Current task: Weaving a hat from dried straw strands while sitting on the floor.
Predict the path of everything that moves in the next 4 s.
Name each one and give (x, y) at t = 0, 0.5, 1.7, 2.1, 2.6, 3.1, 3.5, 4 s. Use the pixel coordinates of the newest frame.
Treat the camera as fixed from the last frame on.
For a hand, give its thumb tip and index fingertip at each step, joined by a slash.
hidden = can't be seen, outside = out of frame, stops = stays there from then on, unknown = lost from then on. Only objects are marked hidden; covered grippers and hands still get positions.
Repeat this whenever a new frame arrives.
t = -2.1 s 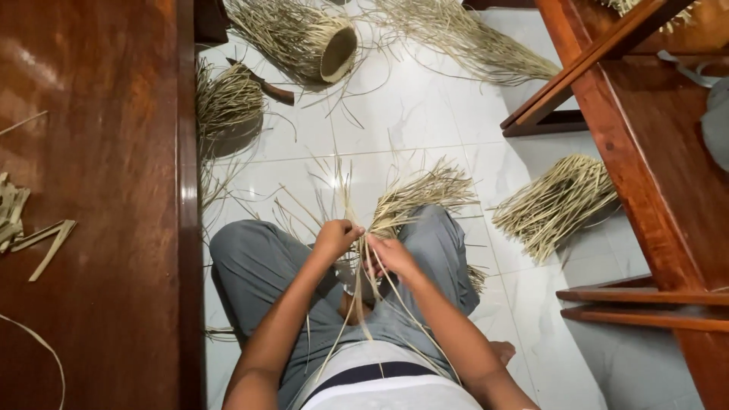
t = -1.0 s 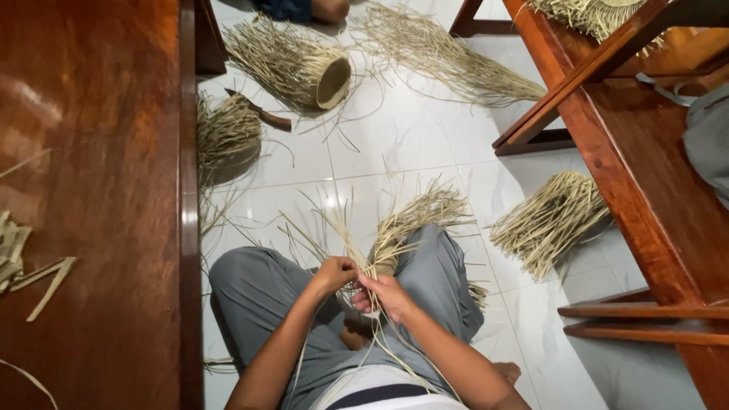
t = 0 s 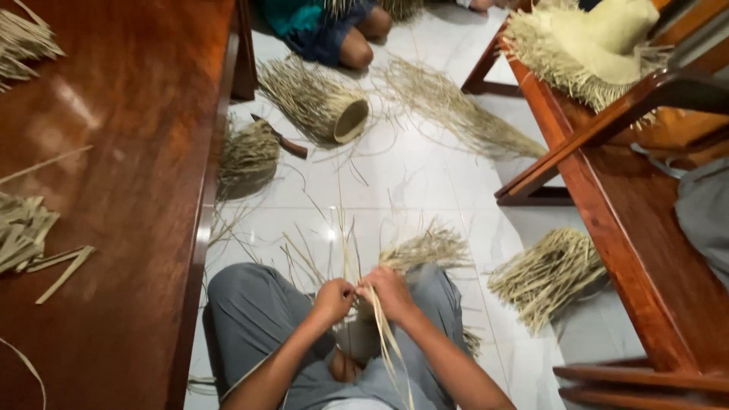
partly woven straw hat: (387, 273) (385, 272) (372, 287) (372, 283) (373, 286) (372, 287) stops

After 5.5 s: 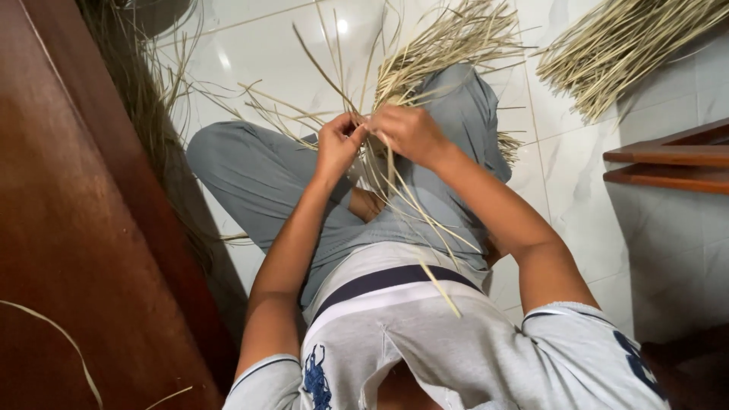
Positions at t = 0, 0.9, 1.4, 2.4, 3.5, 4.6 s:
left hand: (366, 129)/(363, 132) (367, 128)/(363, 125) (364, 128)/(363, 126) (373, 128)/(371, 126) (377, 118)/(369, 111) (346, 126)/(336, 119)
right hand: (371, 131)/(373, 130) (365, 116)/(376, 119) (378, 115)/(385, 113) (386, 146)/(387, 142) (373, 131)/(378, 126) (420, 32)/(420, 27)

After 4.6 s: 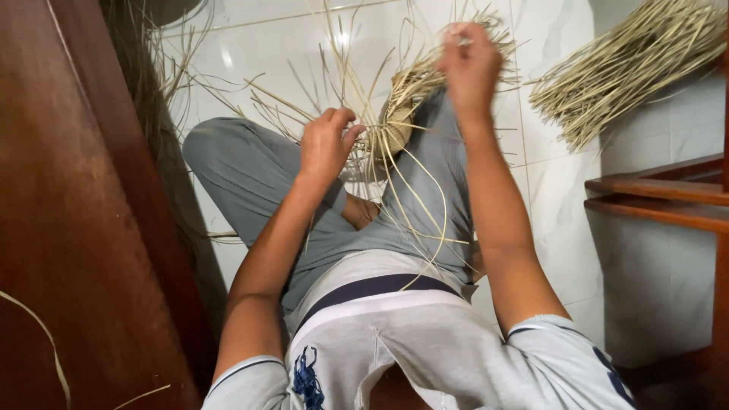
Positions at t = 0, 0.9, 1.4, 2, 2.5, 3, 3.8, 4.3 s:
left hand: (359, 130)/(350, 122) (370, 156)/(368, 156) (363, 150)/(365, 150) (352, 140)/(354, 135) (360, 139)/(364, 136) stops
right hand: (440, 46)/(440, 41) (376, 158)/(375, 166) (393, 153)/(385, 131) (361, 120)/(365, 88) (368, 135)/(376, 132) (365, 129)/(370, 131) (377, 136)/(374, 137) (375, 119)/(377, 115)

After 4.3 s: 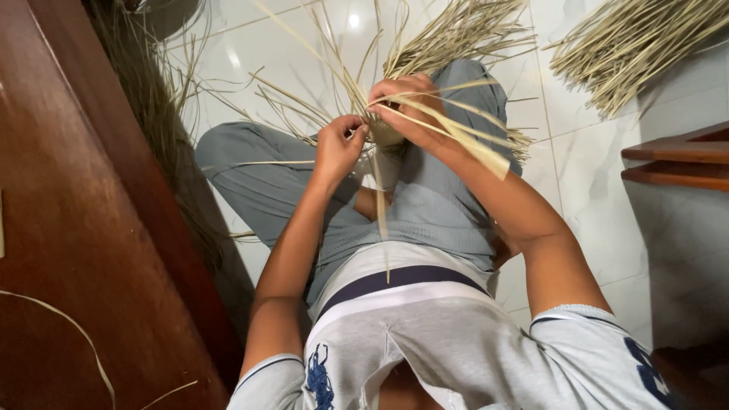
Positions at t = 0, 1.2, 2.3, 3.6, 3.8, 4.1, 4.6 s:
right hand: (370, 108)/(372, 104) (370, 129)/(381, 124) (389, 131)/(387, 130) (382, 115)/(384, 113) (386, 126)/(392, 126) (383, 101)/(386, 109) (383, 119)/(387, 118)

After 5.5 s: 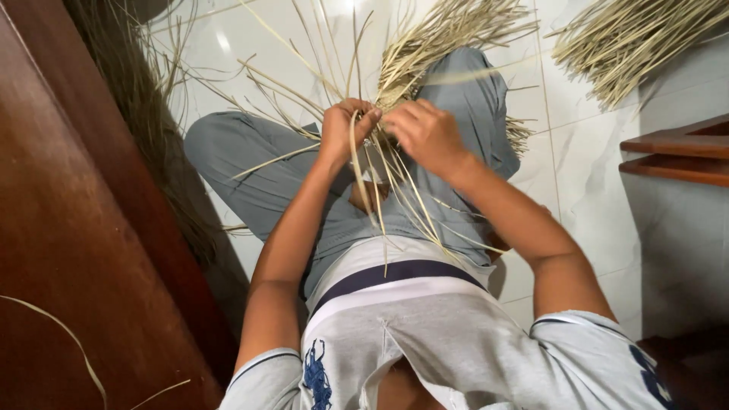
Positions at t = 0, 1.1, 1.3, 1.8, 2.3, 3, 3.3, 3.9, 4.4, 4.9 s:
partly woven straw hat: (393, 105) (393, 107) (394, 107) (397, 103) (384, 107) (382, 112) (381, 113) (374, 112) stops
left hand: (375, 111)/(375, 115) (387, 119)/(380, 111) (386, 114)/(379, 105) (360, 89)/(361, 98) (351, 111)/(334, 102) (363, 139)/(360, 136) (365, 142)/(366, 137) (353, 131)/(357, 129) (352, 123)/(354, 121) (351, 117)/(352, 118)
right hand: (386, 132)/(386, 127) (385, 100)/(397, 103) (386, 105)/(394, 107) (334, 157)/(331, 150) (379, 113)/(383, 136) (372, 132)/(367, 143) (369, 136)/(365, 145) (370, 131)/(368, 111) (348, 121)/(352, 112) (351, 118)/(357, 113)

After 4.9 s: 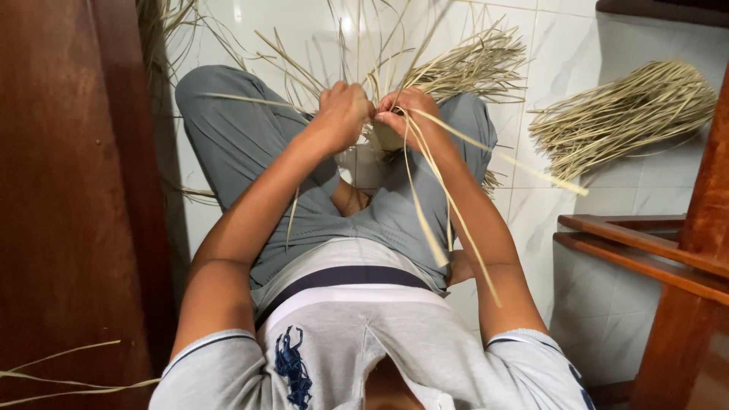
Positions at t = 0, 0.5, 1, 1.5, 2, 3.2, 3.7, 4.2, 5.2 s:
left hand: (367, 120)/(369, 121) (371, 125)/(374, 121) (375, 127)/(378, 121) (368, 122)/(371, 123) (370, 124)/(371, 123) (377, 135)/(382, 133) (377, 135)/(378, 133) (374, 130)/(374, 135) (379, 136)/(375, 133)
right hand: (376, 120)/(383, 116) (377, 120)/(384, 118) (381, 124)/(380, 123) (382, 117)/(393, 100) (380, 128)/(384, 126) (395, 120)/(397, 113) (390, 134)/(388, 134) (387, 114)/(399, 107) (381, 121)/(392, 113)

